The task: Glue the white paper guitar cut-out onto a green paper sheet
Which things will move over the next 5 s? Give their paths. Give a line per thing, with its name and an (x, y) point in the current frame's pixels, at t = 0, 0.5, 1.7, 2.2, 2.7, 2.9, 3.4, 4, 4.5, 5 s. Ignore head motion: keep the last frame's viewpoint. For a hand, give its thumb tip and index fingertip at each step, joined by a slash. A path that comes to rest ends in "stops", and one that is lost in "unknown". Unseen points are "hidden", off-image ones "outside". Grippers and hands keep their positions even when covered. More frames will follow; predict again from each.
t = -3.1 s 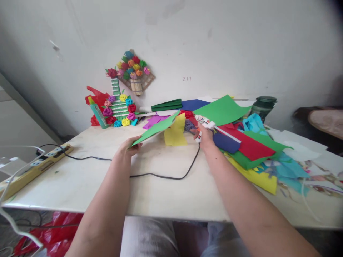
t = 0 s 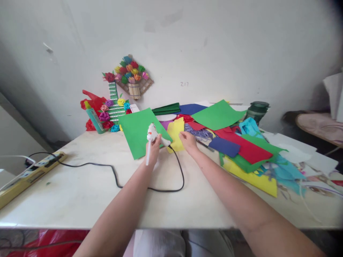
white hot glue gun: (153, 135) (155, 132) (160, 127) (164, 125) (163, 130) (163, 131) (168, 129) (172, 129) stops
small yellow paper scrap: (176, 133) (176, 132) hidden hidden (214, 115) stops
purple yarn bundle: (200, 133) (200, 133) (200, 133) (200, 133) (200, 133) (195, 129) (201, 125) (214, 125) (214, 127) (214, 127)
dark blue paper piece: (225, 147) (225, 147) (225, 147) (225, 147) (225, 147) (225, 147) (230, 145) (231, 147) stops
long red paper sheet: (249, 149) (249, 149) (249, 149) (249, 149) (249, 149) (249, 149) (249, 146) (257, 145) stops
curled green paper sheet: (219, 116) (219, 116) (219, 116) (219, 116) (219, 116) (219, 116) (226, 111) (229, 114) stops
left hand: (161, 136)/(160, 135) (162, 137)/(162, 136) (166, 136)/(165, 136) (168, 136)/(167, 136) (168, 137)/(168, 136) (169, 137)/(167, 137) (171, 138)/(170, 138) (172, 138)/(171, 139) (173, 138)/(172, 139) (176, 140)/(174, 138)

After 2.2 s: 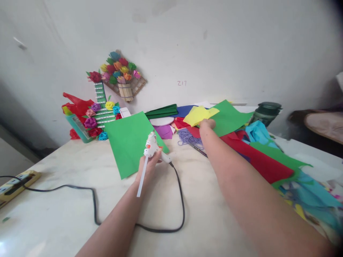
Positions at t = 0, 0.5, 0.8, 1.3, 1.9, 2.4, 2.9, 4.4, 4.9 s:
green paper sheet: (132, 142) (132, 142) (132, 142) (132, 142) (132, 142) (132, 142) (132, 142) (142, 131) (155, 145)
white hot glue gun: (152, 146) (151, 153) (150, 156) (158, 152) (164, 150) (161, 156) (163, 159) (192, 160) (193, 164)
white paper guitar cut-out: (125, 113) (125, 113) (125, 113) (125, 113) (125, 113) (125, 113) (125, 113) (127, 93) (151, 112)
purple yarn bundle: (187, 137) (187, 137) (194, 139) (202, 132) (216, 131) (217, 135) stops
long red paper sheet: (260, 161) (260, 161) (260, 161) (262, 160) (270, 158) (273, 160) stops
curled green paper sheet: (228, 119) (228, 119) (228, 119) (232, 117) (235, 119) (237, 121) stops
left hand: (162, 151)/(162, 149) (163, 152)/(162, 149) (163, 152)/(162, 150) (165, 154)/(165, 151) (168, 153)/(167, 151) (168, 153)/(167, 152) (172, 156)/(170, 152) (127, 152)/(126, 150) (141, 158)/(136, 157)

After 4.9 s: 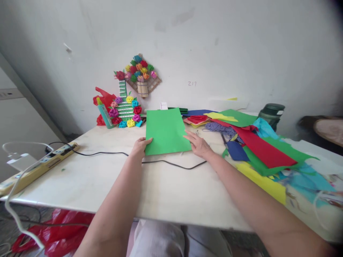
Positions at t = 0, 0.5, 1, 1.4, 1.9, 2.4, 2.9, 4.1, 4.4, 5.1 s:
green paper sheet: (166, 131) (167, 138) (167, 139) (167, 137) stops
white paper guitar cut-out: (164, 106) (166, 117) stops
left hand: (155, 140)/(151, 139) (155, 142)/(151, 141) (157, 140)/(152, 135) (164, 157)/(164, 148) (163, 158)/(166, 152) (163, 157)/(166, 153) (162, 151)/(164, 153) (163, 149)/(162, 149) (160, 148)/(158, 148) (162, 147)/(160, 148)
right hand: (194, 145)/(183, 136) (192, 149)/(182, 144) (182, 151)/(178, 149) (180, 149)/(178, 148) (176, 156)/(172, 153) (174, 150)/(172, 151) (173, 150)/(173, 150) (177, 148)/(175, 149) (177, 148)/(175, 149) (172, 150)/(173, 151)

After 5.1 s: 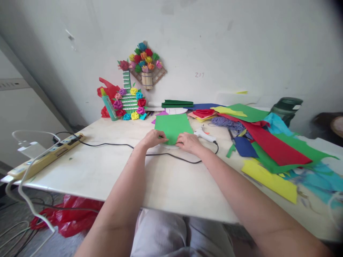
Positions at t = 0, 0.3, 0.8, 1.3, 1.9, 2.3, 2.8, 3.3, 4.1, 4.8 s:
green paper sheet: (173, 128) (173, 128) (173, 127) (174, 127) (174, 128) (174, 129) (174, 129) (172, 129) (172, 131) (172, 116)
white paper guitar cut-out: (173, 111) (173, 111) (173, 112) (174, 111) (174, 111) (174, 111) (174, 111) (173, 111) (173, 110) (165, 90)
left hand: (167, 140)/(165, 141) (167, 145)/(166, 143) (169, 143)/(168, 143) (168, 143)/(168, 143) (171, 146)/(170, 133) (173, 143)/(171, 134) (178, 146)/(173, 134) (185, 152)/(185, 141) unknown
right hand: (177, 144)/(177, 145) (177, 143)/(178, 145) (178, 143)/(178, 143) (179, 142)/(179, 143) (181, 145)/(177, 142) (181, 149)/(175, 146) (187, 145)/(180, 142) (187, 143)/(181, 142) (182, 144)/(178, 143) (182, 135)/(179, 127)

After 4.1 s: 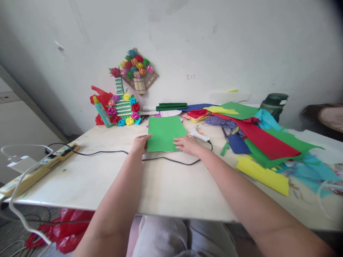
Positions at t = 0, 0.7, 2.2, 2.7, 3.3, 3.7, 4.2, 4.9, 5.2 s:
green paper sheet: (166, 133) (164, 119) (167, 112) (159, 111) (157, 115) (157, 117) (161, 114) (164, 113) (165, 115)
white paper guitar cut-out: (166, 114) (156, 95) (167, 115) (159, 115) (158, 118) (159, 120) (162, 118) (165, 118) (166, 119)
right hand: (177, 146)/(173, 145) (175, 138)/(173, 129) (186, 127)/(187, 126) (189, 126)/(188, 129) (196, 139)/(198, 130) (199, 139)/(199, 131) (194, 132)/(195, 129) (180, 136)/(178, 129) (186, 129)/(184, 131)

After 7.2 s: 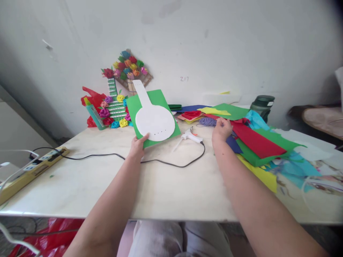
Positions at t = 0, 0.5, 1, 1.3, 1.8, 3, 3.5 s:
green paper sheet: (153, 117) (148, 117) (150, 121) (166, 128) (169, 137) stops
white hot glue gun: (191, 136) (188, 135) (189, 135) (204, 119) (175, 130) (164, 138) (164, 139)
white paper guitar cut-out: (154, 120) (150, 119) (152, 123) (166, 130) (168, 138) stops
left hand: (149, 134)/(146, 131) (147, 134)/(144, 131) (149, 135)/(146, 132) (156, 138)/(155, 135) (157, 145)/(149, 144) (160, 144)/(159, 138) (162, 145)/(160, 138)
right hand: (219, 120)/(216, 122) (190, 136)/(192, 131) (194, 138)/(196, 133) (199, 123)/(201, 124) (179, 134)/(181, 138) (174, 141)/(179, 144) (173, 141)/(179, 145)

